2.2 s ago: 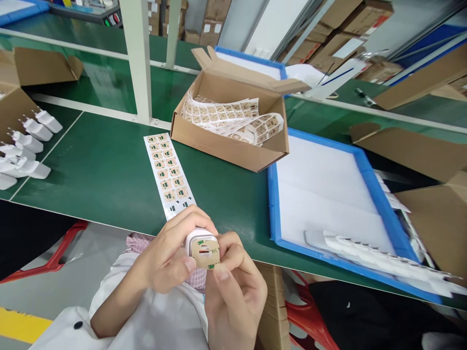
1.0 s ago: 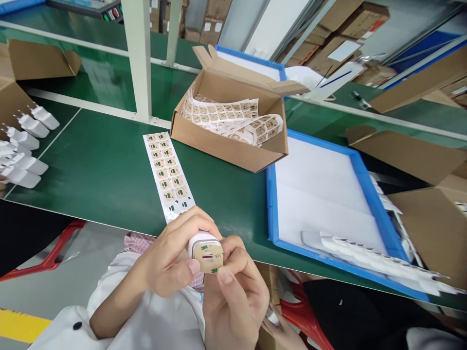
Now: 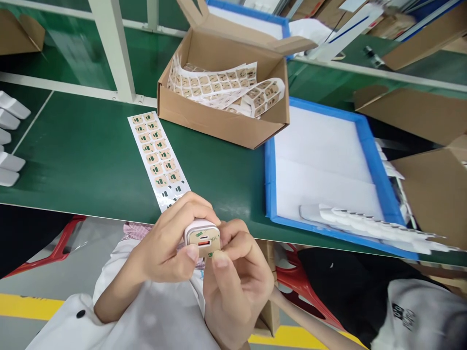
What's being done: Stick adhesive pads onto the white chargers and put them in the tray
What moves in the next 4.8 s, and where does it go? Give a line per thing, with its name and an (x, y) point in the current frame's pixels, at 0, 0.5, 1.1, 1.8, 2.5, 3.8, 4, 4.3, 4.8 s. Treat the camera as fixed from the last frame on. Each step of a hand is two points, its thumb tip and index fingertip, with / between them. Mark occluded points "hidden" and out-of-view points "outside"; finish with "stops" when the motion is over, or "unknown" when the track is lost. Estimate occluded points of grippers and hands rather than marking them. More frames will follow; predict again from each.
white USB charger: (200, 233) (196, 231) (199, 226) (194, 229) (190, 227) hidden hidden hidden hidden
tan adhesive pad: (204, 242) (203, 239) (201, 234) (197, 236) (190, 234) hidden hidden hidden hidden
white backing sheet of adhesive pads: (159, 162) (159, 162) (159, 162) (159, 162) (159, 162) (159, 162) (159, 162) (161, 171) (159, 173)
left hand: (213, 252)/(220, 229) (207, 233)/(214, 228) (183, 218)/(210, 221) (161, 245)/(207, 221) (198, 233)/(204, 221) (151, 181)/(157, 180) (134, 179)/(136, 174) (160, 187)/(161, 165) (160, 185)/(162, 168)
right hand: (217, 246)/(214, 267) (207, 239)/(212, 264) (189, 236)/(210, 225) (209, 219)/(204, 233) (225, 205)/(211, 224) (310, 199)/(329, 195) (218, 194)/(219, 177) (167, 181)/(165, 165) (168, 178)/(162, 175)

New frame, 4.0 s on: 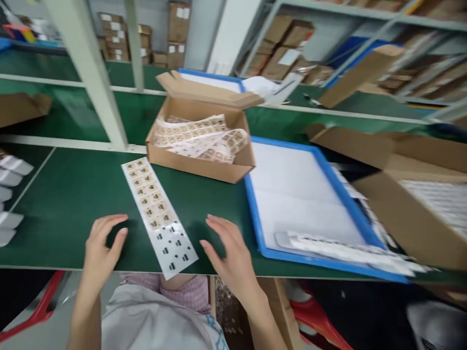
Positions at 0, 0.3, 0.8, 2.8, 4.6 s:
white backing sheet of adhesive pads: (158, 214) (152, 215) (149, 215) (106, 207) (106, 207)
left hand: (128, 227)/(130, 221) (153, 229)/(153, 207) (153, 227)/(154, 209) outside/(8, 263) unknown
right hand: (207, 237)/(205, 221) (160, 224)/(157, 207) (160, 221)/(155, 217) (177, 295)/(178, 302) unknown

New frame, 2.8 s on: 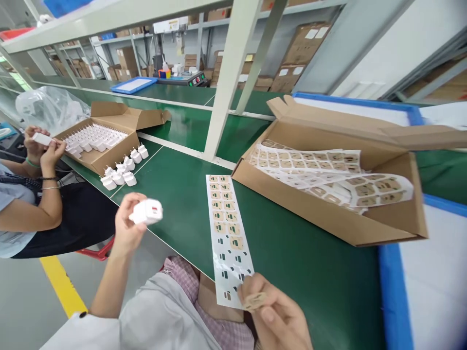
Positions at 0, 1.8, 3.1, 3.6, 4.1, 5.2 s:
white USB charger: (147, 212) hidden hidden hidden (242, 279) (256, 270)
tan adhesive pad: (255, 300) hidden hidden hidden (276, 303) (260, 289)
left hand: (143, 220)/(140, 201) (49, 173)/(59, 166) unknown

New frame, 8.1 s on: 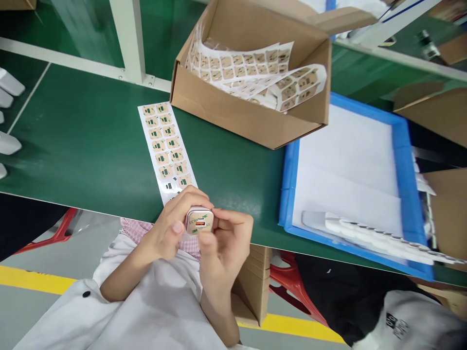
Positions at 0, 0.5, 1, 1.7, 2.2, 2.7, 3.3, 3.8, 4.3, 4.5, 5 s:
white USB charger: (199, 220) (205, 217) (204, 226) (460, 211) hidden hidden hidden hidden hidden hidden hidden
white backing sheet of adhesive pads: (169, 158) (169, 158) (169, 158) (169, 158) (175, 171) (172, 175) (174, 187) (173, 187) (170, 187) (171, 188) (170, 183)
left hand: (181, 226)/(212, 214) (205, 236)/(217, 217) (214, 221)/(220, 224) (185, 186)/(191, 180) (165, 175)/(169, 175) (172, 185)/(171, 165) (173, 200)/(176, 174) (178, 193)/(186, 175) (178, 193)/(188, 173) (177, 192)/(189, 170) (180, 192)/(180, 175)
right hand: (197, 223)/(208, 215) (200, 210)/(211, 219) (232, 211)/(204, 209) outside (449, 201)/outside (464, 187)/(445, 194) (187, 193)/(185, 178) (188, 195)/(187, 180) (192, 192)/(186, 182) stops

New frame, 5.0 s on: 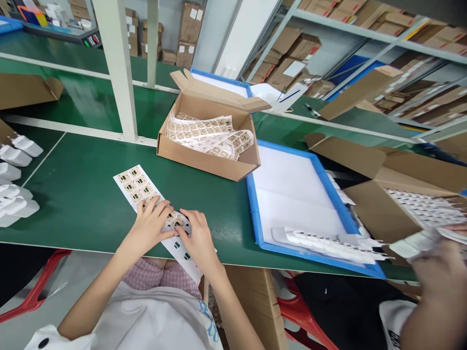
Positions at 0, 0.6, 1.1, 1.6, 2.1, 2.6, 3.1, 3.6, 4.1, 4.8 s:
white USB charger: hidden hidden hidden hidden (22, 213) (176, 245) (194, 251) (188, 255) (186, 249) (191, 252)
tan adhesive pad: (177, 221) (176, 222) (174, 223) (172, 223) (170, 223) (200, 205) (233, 232) (231, 249) (217, 248) (196, 259)
white backing sheet of adhesive pads: (163, 218) (164, 220) (166, 226) (157, 204) stops
left hand: (173, 226)/(172, 210) (174, 228)/(171, 215) (177, 237)/(177, 208) (48, 208)/(38, 186) (23, 218)/(32, 199) (178, 265)/(170, 232) (202, 263)/(208, 239) (198, 265)/(200, 250) (180, 238)/(197, 243) (185, 253)/(202, 250)
right hand: (181, 224)/(177, 212) (183, 219)/(177, 224) (197, 231)/(190, 244) unknown

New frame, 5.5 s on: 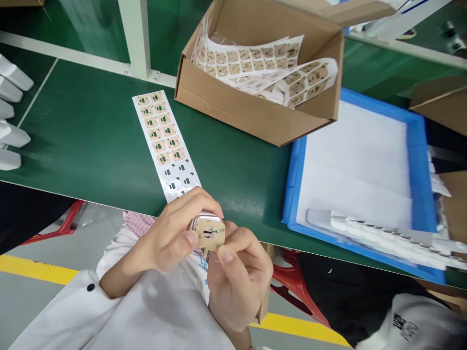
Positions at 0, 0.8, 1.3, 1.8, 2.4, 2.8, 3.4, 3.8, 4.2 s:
tan adhesive pad: (211, 234) (214, 234) (213, 235) (211, 233) (212, 234) (212, 231) (214, 231) (213, 231) (234, 248)
left hand: (206, 232)/(221, 225) (208, 232)/(223, 227) (206, 230)/(221, 226) (207, 232)/(221, 225) (210, 236)/(223, 227) (210, 234)/(222, 226) (228, 244)/(226, 224) (223, 243)/(224, 223) (221, 243)/(220, 218)
right hand: (221, 241)/(219, 263) (227, 243)/(223, 262) (224, 241)/(220, 262) (222, 239)/(218, 260) (223, 239)/(220, 260) (222, 239)/(219, 259) (223, 237)/(220, 257) (223, 238)/(221, 258) (252, 261)/(255, 284)

